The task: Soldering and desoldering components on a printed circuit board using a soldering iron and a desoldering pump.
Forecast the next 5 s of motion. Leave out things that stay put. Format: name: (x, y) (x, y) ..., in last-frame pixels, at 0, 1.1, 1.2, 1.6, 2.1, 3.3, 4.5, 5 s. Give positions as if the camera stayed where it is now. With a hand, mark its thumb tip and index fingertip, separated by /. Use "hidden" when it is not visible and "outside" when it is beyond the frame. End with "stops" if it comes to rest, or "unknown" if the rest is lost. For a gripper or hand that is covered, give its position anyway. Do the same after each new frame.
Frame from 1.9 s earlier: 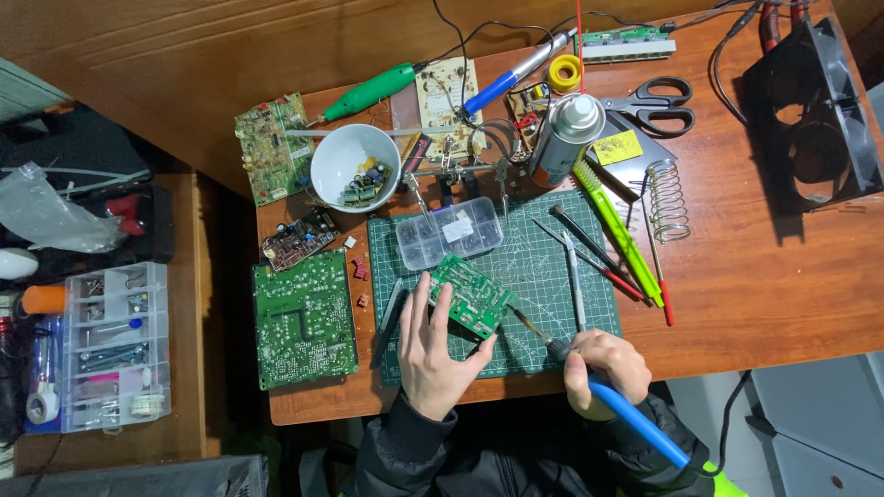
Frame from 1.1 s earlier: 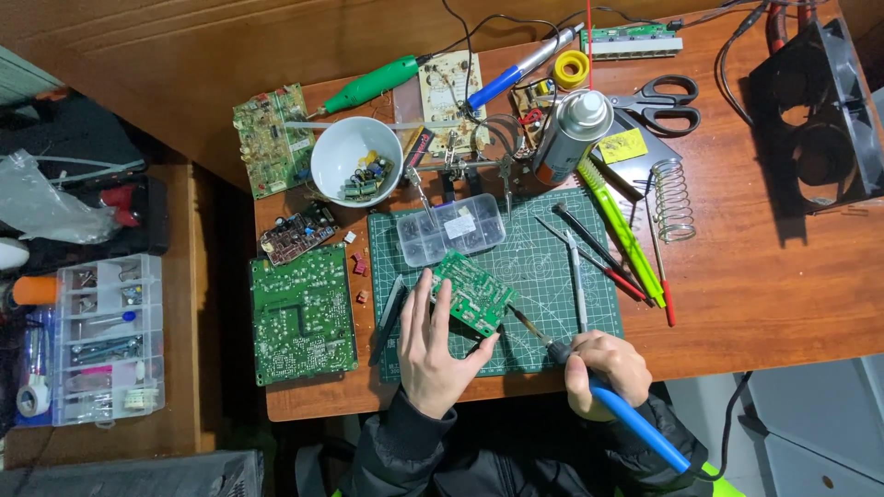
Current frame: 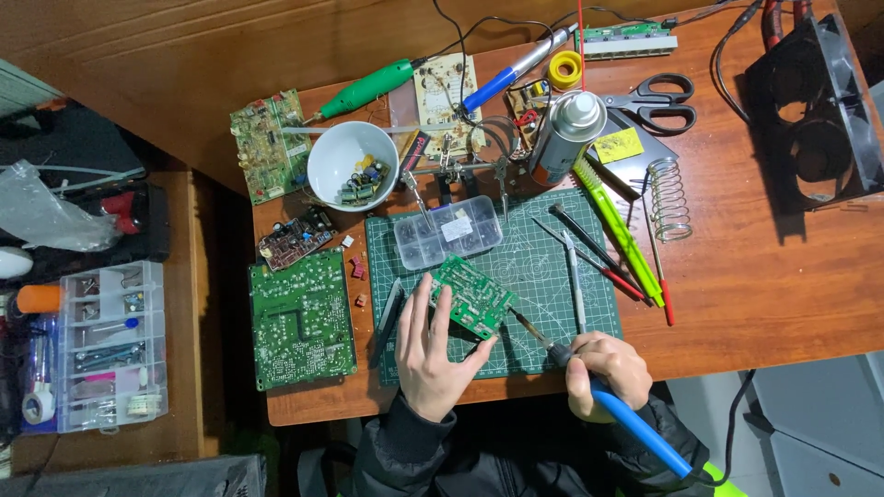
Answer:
right hand: (574, 358)/(577, 372) (569, 358)/(573, 371) (569, 360)/(573, 372) (569, 363)/(574, 373) (559, 365)/(565, 375) stops

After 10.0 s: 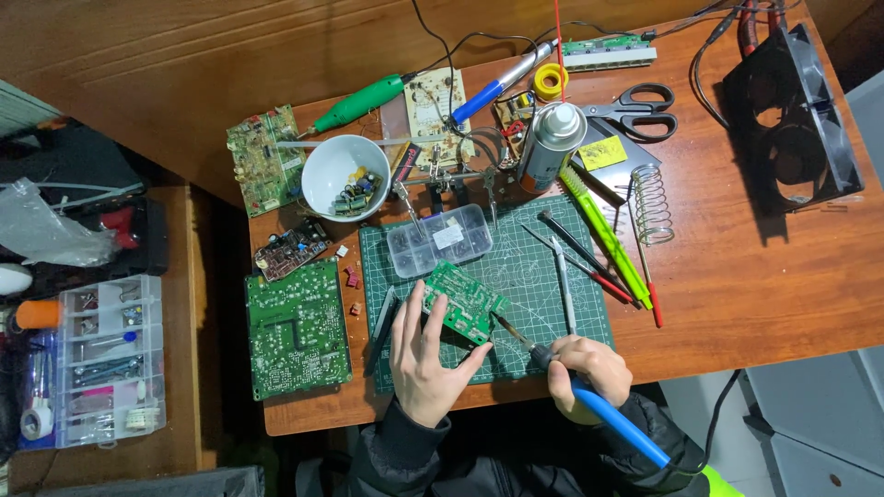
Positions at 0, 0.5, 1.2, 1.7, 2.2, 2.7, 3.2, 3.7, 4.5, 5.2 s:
right hand: (553, 362)/(558, 370) (553, 358)/(556, 361) (551, 356)/(556, 362) (549, 358)/(554, 362) (551, 358)/(555, 364) (550, 355)/(555, 361) (558, 356)/(561, 364) (556, 355)/(559, 365) (557, 359)/(560, 367) (569, 350)/(571, 361)

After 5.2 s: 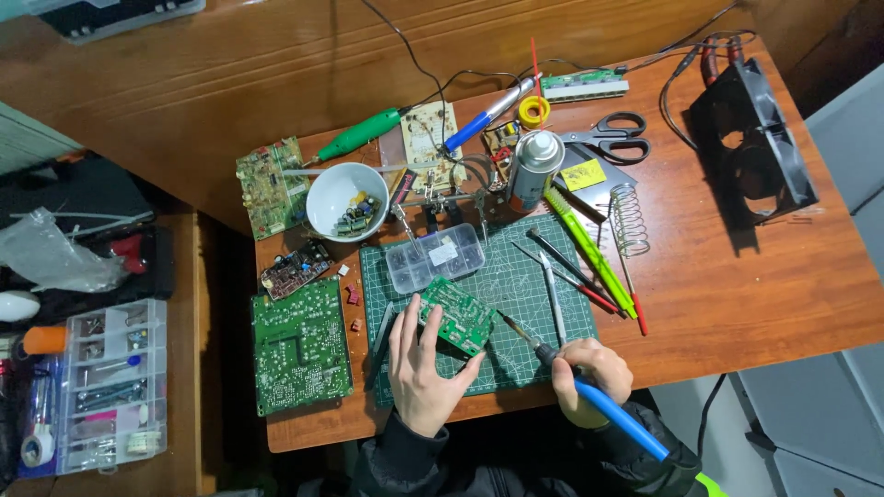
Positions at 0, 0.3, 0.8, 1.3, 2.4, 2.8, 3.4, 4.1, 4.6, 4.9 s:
small green circuit board: (456, 315) (460, 313) (459, 314) (465, 315) (472, 317) (469, 317) (458, 302) stops
blue-handled soldering iron: (581, 387) (610, 385) (653, 360) (646, 307) (636, 277) stops
silver craft knife: (552, 300) (552, 300) (552, 300) (552, 300) (552, 300) (552, 300) (544, 305) (544, 318) (540, 347) (552, 346)
left hand: (478, 349)/(438, 309) (479, 348)/(439, 309) (479, 349)/(438, 309) (486, 353)/(443, 313) (488, 357)/(443, 309) (486, 357)/(445, 307) (477, 340)/(444, 305) (486, 335)/(435, 293) (376, 327)/(371, 304) (374, 322)/(371, 304)
right hand: (557, 356)/(559, 366) (581, 355)/(588, 360) (636, 340)/(645, 327) (628, 296)/(648, 279) (605, 301)/(652, 262) (554, 326)/(556, 312) (545, 311)/(560, 316) (539, 338)/(548, 323) (527, 358)/(525, 345) (537, 351)/(542, 357)

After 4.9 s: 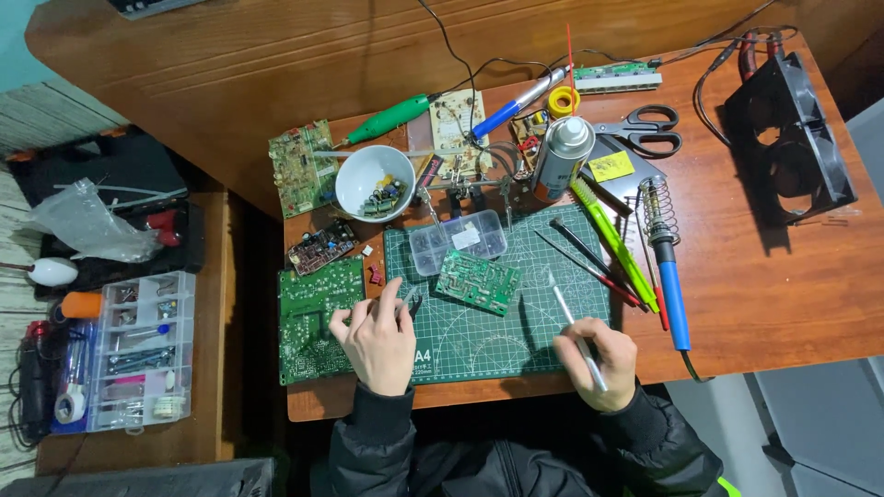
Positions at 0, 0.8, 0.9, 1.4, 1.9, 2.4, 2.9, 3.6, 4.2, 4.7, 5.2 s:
silver craft knife: (576, 333) (580, 348) (582, 347) (580, 353) (570, 367) (561, 374) stops
thin gray metal strip: (412, 304) (512, 327) (508, 322) (512, 330) stops
left hand: (400, 300)/(398, 282) (515, 335)/(520, 324) (519, 339)/(518, 327) (508, 332)/(501, 333) (504, 332)/(506, 329) (514, 331)/(508, 333) (519, 331)/(514, 330) stops
right hand: (561, 337)/(566, 343) (557, 330)/(555, 326) (562, 327)/(555, 326) (562, 335)/(560, 336) (548, 351)/(562, 360) (543, 358)/(563, 375) (546, 360)/(562, 379) (542, 360)/(559, 380) (544, 361)/(559, 380) (540, 359)/(557, 377) (538, 353)/(558, 375)

